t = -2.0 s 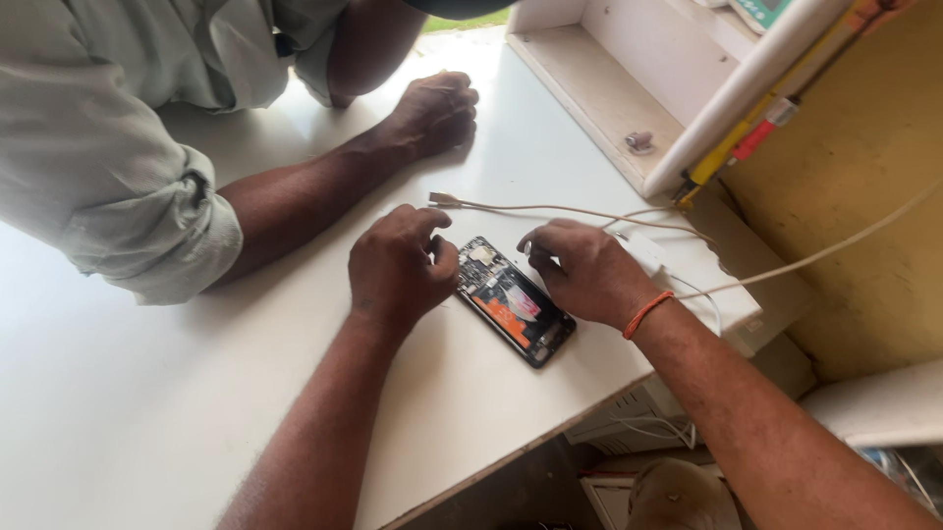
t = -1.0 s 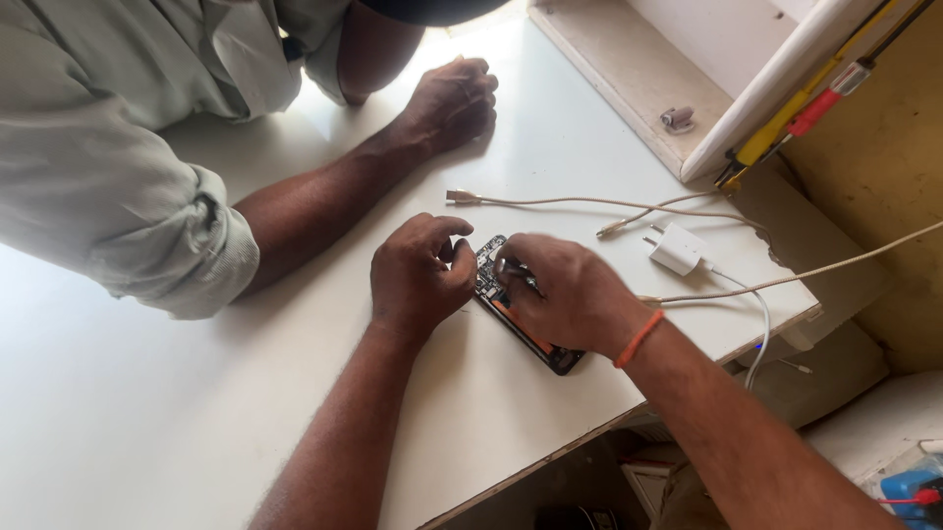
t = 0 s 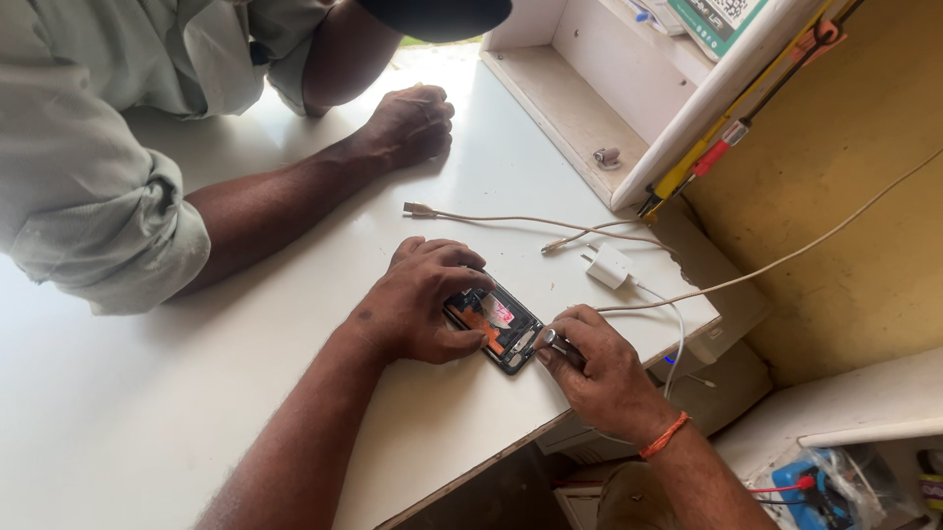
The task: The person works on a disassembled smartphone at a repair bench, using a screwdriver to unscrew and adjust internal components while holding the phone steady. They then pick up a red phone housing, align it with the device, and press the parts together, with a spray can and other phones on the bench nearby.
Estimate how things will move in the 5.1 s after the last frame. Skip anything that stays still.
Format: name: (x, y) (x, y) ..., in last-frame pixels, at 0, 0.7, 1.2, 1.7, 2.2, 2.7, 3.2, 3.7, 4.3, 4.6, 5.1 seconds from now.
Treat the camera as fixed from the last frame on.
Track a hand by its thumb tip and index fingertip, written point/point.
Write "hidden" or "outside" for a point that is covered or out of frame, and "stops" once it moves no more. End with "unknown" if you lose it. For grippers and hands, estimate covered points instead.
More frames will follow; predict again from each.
silver precision screwdriver: (558, 344) (565, 351) (566, 350) (566, 350) (566, 351) (561, 363) (556, 372) (601, 327) (590, 320) (587, 322) (584, 326)
left hand: (476, 341)/(489, 292) (480, 338)/(494, 291) (480, 340)/(493, 294) (482, 339)/(491, 293) (478, 340)/(489, 296) (477, 343)/(488, 298) (477, 343)/(488, 298) (481, 347)/(495, 281) (510, 365)/(501, 265) stops
right hand: (543, 354)/(543, 347) (542, 357)/(539, 345) (546, 358)/(540, 346) (543, 361)/(537, 346) (539, 361)/(538, 347) (538, 366)/(535, 353) (547, 372)/(534, 358) (632, 298)/(596, 305) (566, 329)/(622, 277) (559, 328)/(622, 277) (558, 332)/(619, 284)

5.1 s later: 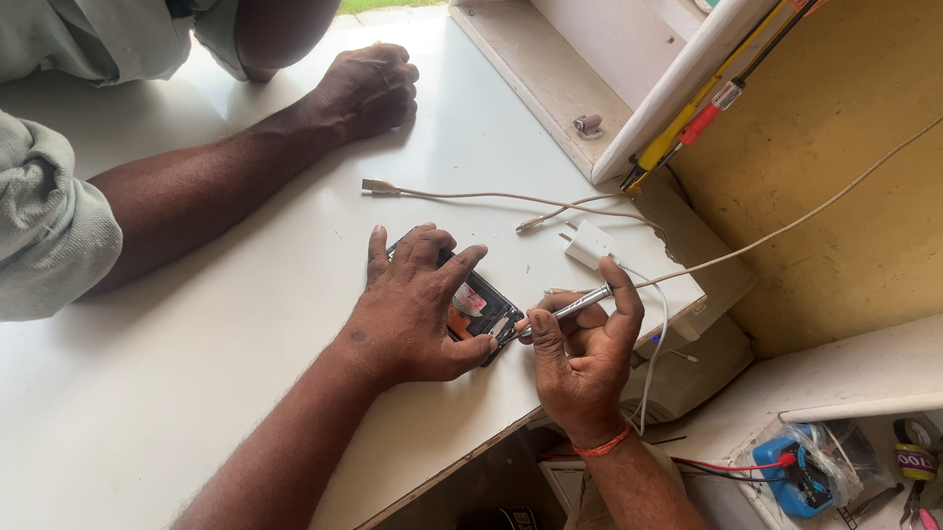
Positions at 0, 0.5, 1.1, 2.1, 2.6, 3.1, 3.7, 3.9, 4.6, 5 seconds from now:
silver precision screwdriver: (564, 311) (566, 310) (567, 313) (552, 308) (544, 314) (546, 308) (554, 306) (555, 308) (553, 311) (560, 325)
left hand: (484, 354)/(476, 245) (486, 351)/(479, 243) (486, 351)/(479, 244) (492, 357)/(476, 246) (494, 360)/(477, 259) (495, 360)/(478, 260) (498, 359)/(479, 259) (497, 354)/(477, 252) (438, 263)/(429, 221) (412, 252)/(389, 249)
right hand: (537, 317)/(601, 265) (537, 317)/(601, 265) (534, 320)/(599, 269) (530, 311)/(541, 272) (515, 319)/(524, 285) (521, 316)/(527, 268) (524, 316)/(549, 289) (526, 319)/(546, 285) (523, 323)/(552, 283) (532, 330)/(561, 302)

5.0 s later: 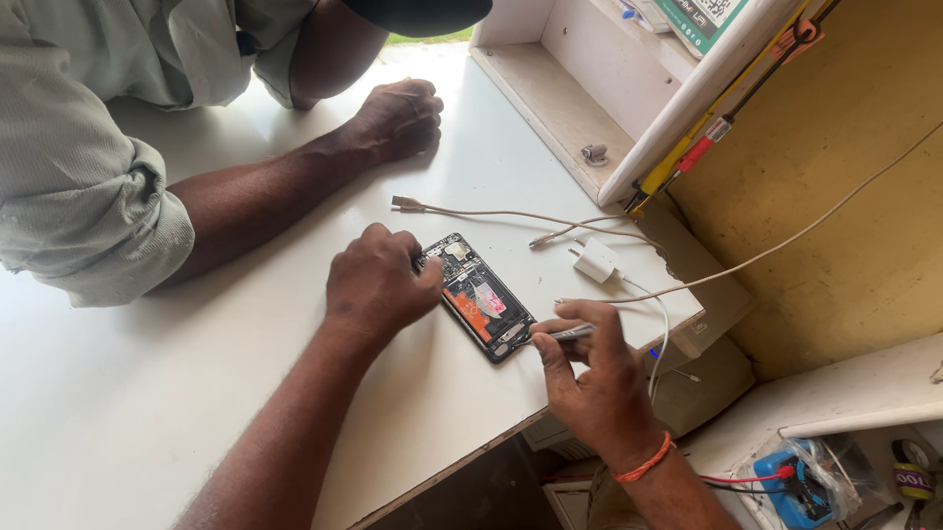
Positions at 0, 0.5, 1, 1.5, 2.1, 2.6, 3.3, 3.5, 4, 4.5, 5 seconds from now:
opened black smartphone: (474, 297) (470, 290) (381, 216) (631, 463) outside outside outside outside outside outside outside
silver precision screwdriver: (567, 333) (570, 352) (644, 375) outside outside outside outside outside outside hidden hidden
left hand: (430, 265)/(408, 262) (461, 264)/(417, 242) (337, 186)/(353, 177) (624, 398)/(626, 405) outside outside outside outside outside outside outside
right hand: (541, 337)/(569, 311) (553, 356)/(588, 327) (666, 372)/(658, 356) outside outside outside outside outside outside outside outside

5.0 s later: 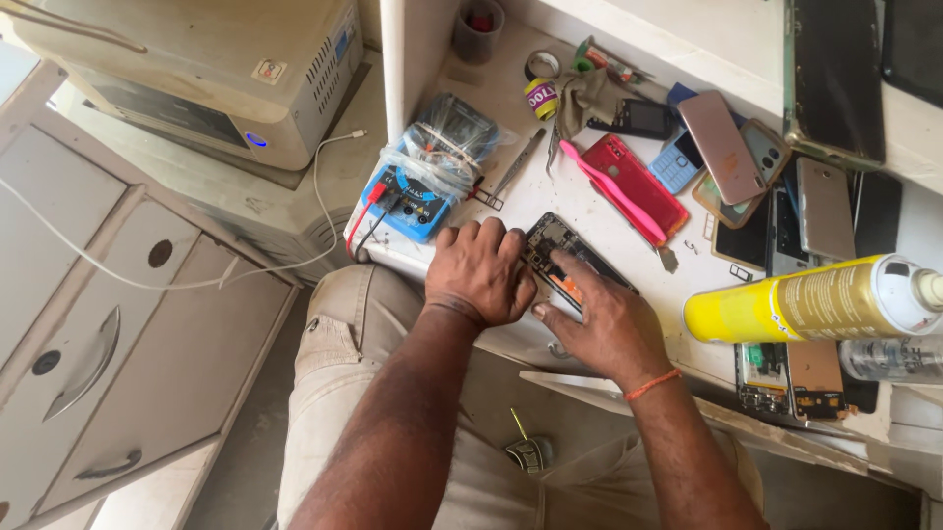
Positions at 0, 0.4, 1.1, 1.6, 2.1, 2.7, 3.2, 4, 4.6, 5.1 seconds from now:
silver precision screwdriver: hidden hidden hidden hidden hidden (602, 258) (582, 233) (571, 241) (553, 224) (547, 230)
left hand: (525, 276)/(512, 248) (528, 274)/(515, 248) (521, 316)/(519, 253) (509, 327)/(515, 259) (504, 326)/(513, 261) (523, 335)/(516, 263) (537, 329)/(543, 265) (527, 321)/(540, 269) stops
right hand: (539, 312)/(562, 247) (542, 309)/(570, 242) (544, 297)/(573, 222) (543, 294)/(577, 238) (542, 295)/(571, 243) (588, 271)/(587, 227) (597, 224)/(608, 210) (576, 236)/(586, 224) (547, 231)/(554, 212) (538, 235)/(545, 219)

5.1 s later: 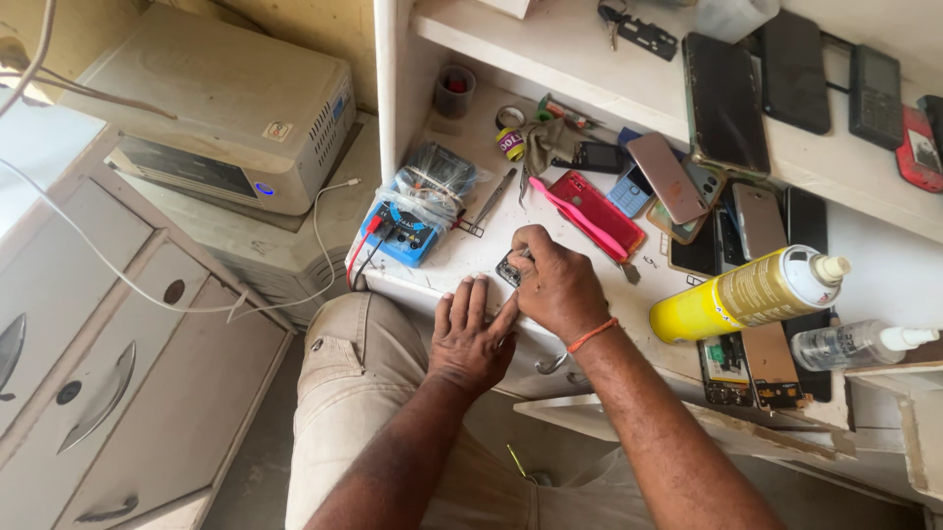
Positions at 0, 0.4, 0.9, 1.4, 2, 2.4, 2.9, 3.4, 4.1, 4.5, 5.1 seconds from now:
silver precision screwdriver: (523, 253) (531, 253) hidden hidden (630, 283) (603, 259) (599, 252) stops
red phone back housing: (598, 213) (598, 213) (598, 213) (598, 213) (598, 213) (598, 213) (598, 213) (598, 213) (591, 212) (593, 205) (588, 242)
left hand: (512, 339)/(516, 291) (509, 343)/(511, 297) (505, 339)/(507, 295) (513, 344)/(502, 296) (487, 264)/(474, 262) (486, 282)/(477, 269) (489, 285)/(478, 269) (491, 288)/(479, 272) (491, 289)/(479, 272) (492, 287)/(479, 271) (482, 264)/(479, 255)
right hand: (515, 257)/(519, 242) (512, 263)/(520, 238) (512, 272)/(520, 245) (509, 260)/(520, 231) (604, 279)/(611, 270) (592, 283)/(589, 268) (601, 261)/(602, 248) (592, 247)/(597, 239) (598, 250)/(601, 249) (623, 232)/(625, 233) (633, 251)/(632, 254)

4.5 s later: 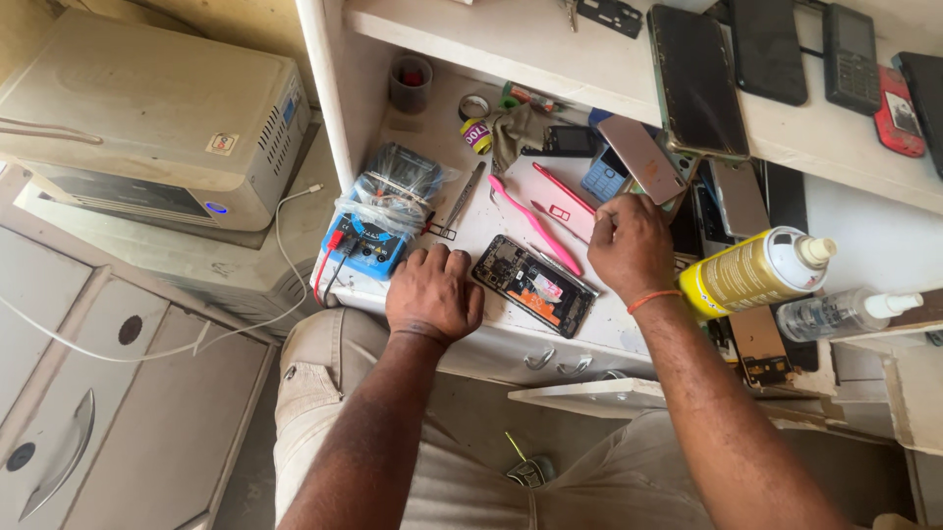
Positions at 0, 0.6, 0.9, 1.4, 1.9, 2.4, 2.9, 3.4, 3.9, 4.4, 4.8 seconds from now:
opened black smartphone: (533, 286) (533, 286) (533, 286) (533, 286) (533, 286) (531, 283) (528, 280) (524, 271) (541, 269) (510, 258) (502, 261)
red phone back housing: (569, 193) (566, 229) (558, 233) (534, 268) (536, 268) (506, 243) (458, 273) (458, 280) (474, 278) stops
left hand: (473, 286)/(458, 271) (460, 262)/(457, 253) (460, 235)/(471, 230) (475, 255)/(493, 250) (483, 257)/(495, 252) (474, 237)/(488, 246) (460, 260)/(461, 262) (455, 270)/(463, 268) (466, 264)/(480, 268) stops
right hand: (602, 216)/(604, 217) (614, 234)/(613, 237) (601, 243)/(592, 237) (580, 263)/(569, 263) (580, 264)/(568, 262) (531, 272)/(536, 244) (557, 307)/(570, 282) (538, 316)/(557, 266) (550, 273)/(553, 276) (520, 274)/(533, 274) (507, 279)/(525, 279)

